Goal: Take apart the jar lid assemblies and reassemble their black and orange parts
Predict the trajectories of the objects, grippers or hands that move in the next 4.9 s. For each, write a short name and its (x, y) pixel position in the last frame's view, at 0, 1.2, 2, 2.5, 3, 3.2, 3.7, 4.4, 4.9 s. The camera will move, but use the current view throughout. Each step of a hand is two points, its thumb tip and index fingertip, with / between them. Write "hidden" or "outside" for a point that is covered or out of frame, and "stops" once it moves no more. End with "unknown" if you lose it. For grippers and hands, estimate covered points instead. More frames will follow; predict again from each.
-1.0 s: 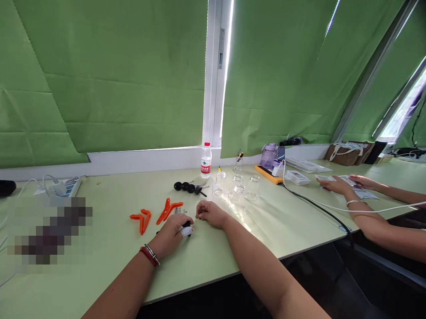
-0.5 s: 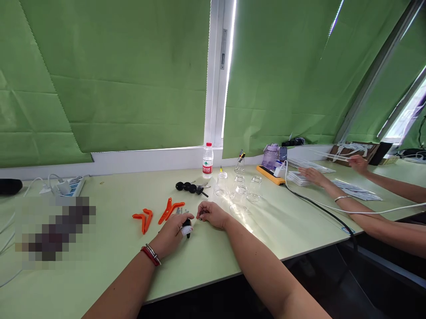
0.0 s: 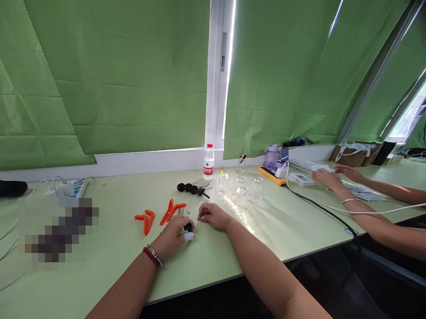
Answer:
right hand: (204, 220)/(201, 217) (202, 219)/(201, 215) (202, 218)/(199, 217) (200, 222)/(199, 222) (190, 225)/(189, 220) (190, 225)/(189, 221) (203, 216)/(199, 211) (191, 215)/(190, 212) (189, 223)/(185, 221)

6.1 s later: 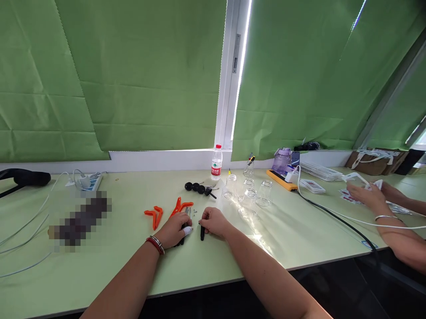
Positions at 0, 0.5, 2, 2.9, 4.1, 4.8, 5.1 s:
black plastic tube: (202, 233) (201, 234) (201, 233) (200, 233) (199, 233) (201, 223) (209, 225)
bunch of black plastic tubes: (183, 237) (192, 237) (191, 238) (191, 237) (190, 236) (189, 228) (199, 230)
left hand: (191, 229)/(192, 229) (196, 218)/(196, 223) (195, 219)/(199, 220) (192, 219)/(194, 222) (189, 219)/(192, 220) (180, 210)/(182, 209) (181, 211)/(184, 211)
right hand: (199, 225)/(203, 221) (199, 224)/(203, 221) (202, 223)/(201, 223) (202, 224)/(200, 223) (201, 224)/(200, 223) (175, 263)/(175, 230) (191, 261)/(188, 233)

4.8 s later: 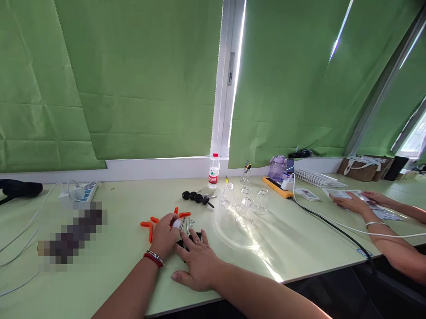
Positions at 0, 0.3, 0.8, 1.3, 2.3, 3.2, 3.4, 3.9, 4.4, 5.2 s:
black plastic tube: (199, 236) (207, 238) hidden hidden (220, 216) stops
bunch of black plastic tubes: (187, 241) (197, 244) (214, 215) (211, 219) stops
black round lid with metal rod: (205, 200) (205, 200) (205, 200) (205, 201) (162, 215) (156, 214) (157, 214) (158, 215) (162, 217) (178, 225)
orange angled lever: (183, 215) (183, 215) (183, 215) (183, 215) (183, 215) (173, 215) (178, 214) (175, 214) (198, 210) (208, 218)
orange angled lever: (176, 211) (176, 211) (176, 211) (176, 211) hidden (166, 227) (165, 223) (170, 219) stops
left hand: (178, 221)/(180, 221) (179, 223)/(181, 223) (181, 226)/(182, 225) (177, 222)/(179, 222) (169, 212)/(166, 209) (164, 210)/(157, 209) (164, 211)/(157, 210) (165, 211)/(158, 209) (170, 215)/(166, 211) (182, 229)/(184, 219)
right hand: (173, 280)/(172, 244) (189, 277)/(185, 247) (203, 232)/(203, 216) (209, 203)/(209, 203) (173, 220)/(170, 222) (179, 230)/(177, 229) (179, 231)/(176, 226) (179, 228)/(178, 228) (202, 215)/(205, 211) (211, 226)/(209, 224)

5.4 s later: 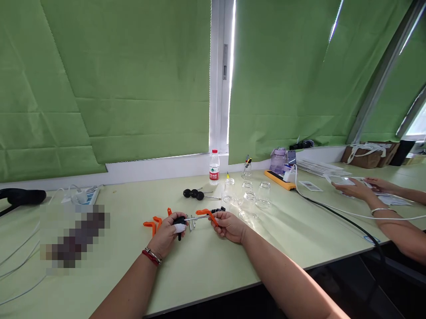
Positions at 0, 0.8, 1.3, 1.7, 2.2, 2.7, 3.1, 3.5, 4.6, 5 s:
black round lid with metal rod: (180, 222) (178, 222) (178, 221) (178, 222) (178, 223) (181, 224) (182, 224) (186, 227) (188, 231) (189, 232)
orange angled lever: (208, 213) (207, 212) (207, 213) (207, 214) (202, 217) (203, 216) (204, 217) (201, 224) (198, 231) (198, 232)
left hand: (185, 227)/(186, 217) (186, 225)/(185, 216) (185, 227)/(185, 217) (182, 229)/(185, 219) (185, 230)/(186, 219) (189, 229)/(188, 220) (191, 229)/(191, 221) (194, 233)/(195, 221) (198, 239)/(198, 225) (199, 242)/(199, 230)
right hand: (213, 220)/(210, 220) (213, 221)/(210, 220) (212, 221)/(212, 220) (213, 221)/(213, 220) (212, 222)/(209, 222) (209, 233)/(206, 227) (211, 226)/(209, 233) (209, 228)/(207, 236) (205, 233)/(209, 242) (205, 234)/(208, 244)

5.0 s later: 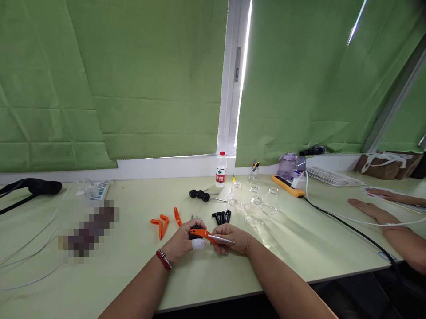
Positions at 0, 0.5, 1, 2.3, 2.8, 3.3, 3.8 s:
black round lid with metal rod: (196, 233) (196, 237) (176, 216) (182, 220) (191, 226) stops
orange angled lever: (205, 234) (205, 234) (184, 209) (191, 213) (199, 220) (199, 222) (193, 223)
small metal pin: hidden hidden (190, 224) (188, 243) (191, 228) (195, 212) (191, 215)
left hand: (205, 244)/(206, 231) (197, 221)/(206, 226) (175, 207)/(178, 211) (183, 209)/(184, 213) (190, 212)/(194, 220) (193, 214)/(196, 223) (193, 215)/(197, 222)
right hand: (211, 236)/(214, 246) (211, 237)/(213, 246) (207, 235)/(207, 237) (192, 262)/(191, 264) (190, 260)/(190, 263) (196, 206)/(195, 205) (192, 213)/(190, 211)

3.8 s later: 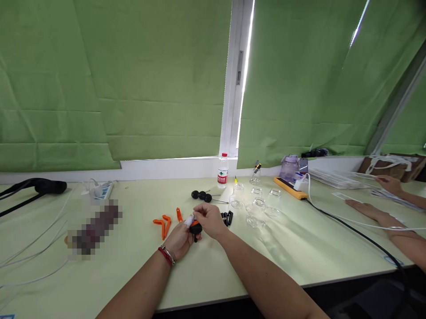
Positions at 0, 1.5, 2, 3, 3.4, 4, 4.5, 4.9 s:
black plastic tube: (230, 218) (230, 218) (232, 215) (205, 229) (204, 230) (204, 228) stops
black round lid with metal rod: (196, 228) (195, 231) (188, 222) (184, 221) (186, 222) (187, 222) (188, 222) (190, 217)
orange angled lever: (196, 223) (199, 224) (195, 213) (190, 209) (193, 210) (193, 210) (194, 211) (197, 211)
left hand: (196, 215)/(199, 222) (202, 230)/(201, 229) (190, 214)/(193, 218) (188, 212)/(188, 215) (190, 214)/(191, 216) (196, 229)/(193, 217) (198, 229)/(194, 218) (198, 224)/(191, 208)
right hand: (194, 213)/(193, 212) (200, 224)/(199, 215) (233, 218)/(234, 213) (205, 232)/(200, 227) (205, 233)/(200, 231) (207, 231)/(200, 229) (206, 232)/(199, 228) (201, 231)/(196, 225)

